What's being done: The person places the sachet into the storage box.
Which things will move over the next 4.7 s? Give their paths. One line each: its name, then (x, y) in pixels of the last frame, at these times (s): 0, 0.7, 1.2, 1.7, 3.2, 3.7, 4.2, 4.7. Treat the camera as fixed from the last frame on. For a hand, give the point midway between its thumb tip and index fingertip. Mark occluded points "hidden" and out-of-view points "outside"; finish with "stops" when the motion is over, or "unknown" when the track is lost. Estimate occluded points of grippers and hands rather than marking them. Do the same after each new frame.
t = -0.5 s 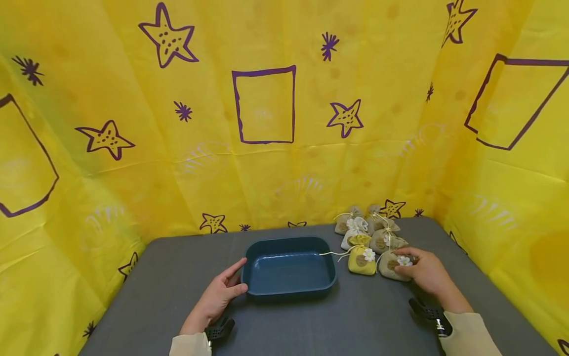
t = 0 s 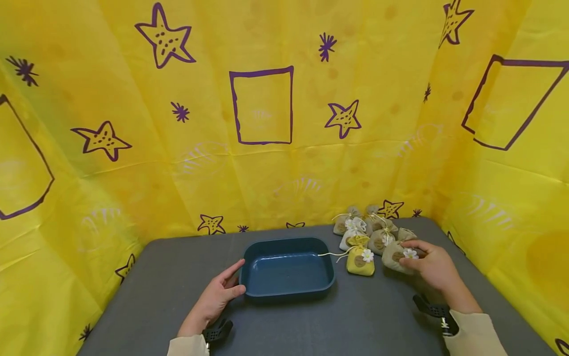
beige burlap sachet: (401, 255) (366, 229) (317, 222) (277, 250) (258, 261) stops
right hand: (398, 254) (366, 227) (315, 222) (273, 250) (261, 261) (262, 259) (273, 246) (321, 232)

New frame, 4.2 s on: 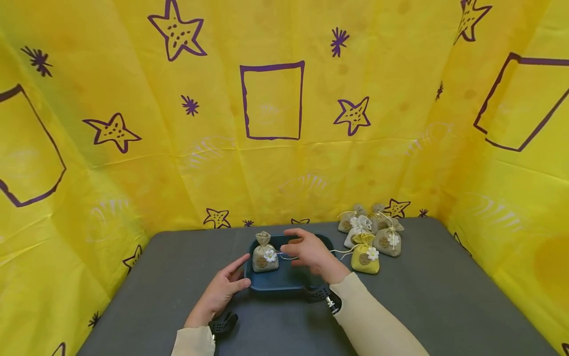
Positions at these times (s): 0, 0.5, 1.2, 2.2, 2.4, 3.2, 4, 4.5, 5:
yellow sachet: (365, 258) (365, 258) (365, 258) (365, 259) (365, 259) (386, 254) (386, 249) (383, 245) (371, 244)
right hand: (279, 242) (328, 229) (372, 239) (361, 256) (362, 258) (384, 254) (384, 248) (379, 244) (368, 241)

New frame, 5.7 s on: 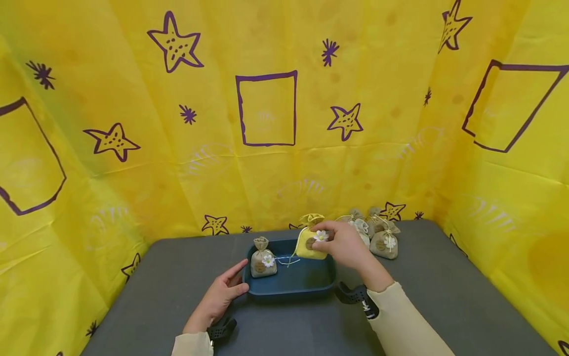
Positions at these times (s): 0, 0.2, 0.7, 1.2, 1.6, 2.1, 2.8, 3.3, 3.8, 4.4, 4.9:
yellow sachet: (312, 242) (301, 246) (287, 256) stops
right hand: (308, 241) (298, 245) (282, 256) (287, 257) (286, 257) (288, 255) (323, 240) (380, 223) (386, 231) (380, 241) (380, 245)

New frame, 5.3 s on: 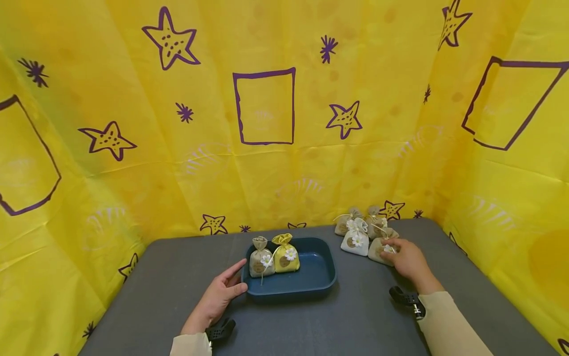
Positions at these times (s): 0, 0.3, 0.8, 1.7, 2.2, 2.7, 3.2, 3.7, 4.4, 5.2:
beige burlap sachet: (382, 250) (381, 254) (376, 266) (375, 258) (348, 245) (317, 244) (311, 250) stops
right hand: (381, 251) (380, 256) (374, 268) (372, 258) (347, 245) (315, 245) (308, 251) (306, 252) (308, 252) (329, 242)

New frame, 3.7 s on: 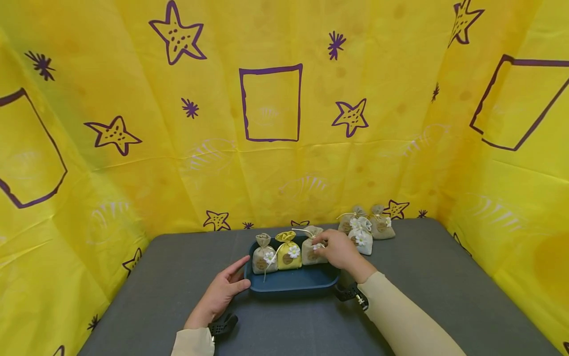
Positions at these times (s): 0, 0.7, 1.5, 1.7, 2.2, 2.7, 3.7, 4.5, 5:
white sachet: (360, 239) (360, 239) (360, 239) (360, 239) (360, 239) (360, 241) (358, 245) (362, 260) (369, 252)
right hand: (309, 251) (312, 250) (333, 240) (342, 241) (365, 239) (362, 239) (355, 245) (358, 261) (365, 250)

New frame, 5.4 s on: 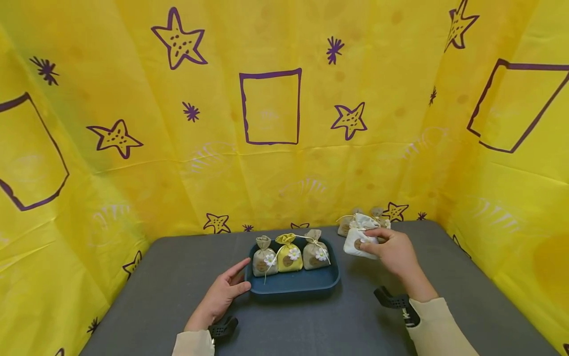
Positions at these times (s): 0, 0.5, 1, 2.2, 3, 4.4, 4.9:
white sachet: (360, 241) (332, 244) (304, 251) (264, 270) (266, 276) stops
right hand: (359, 241) (332, 247) (302, 254) (260, 275) (268, 276) (375, 251) (398, 246)

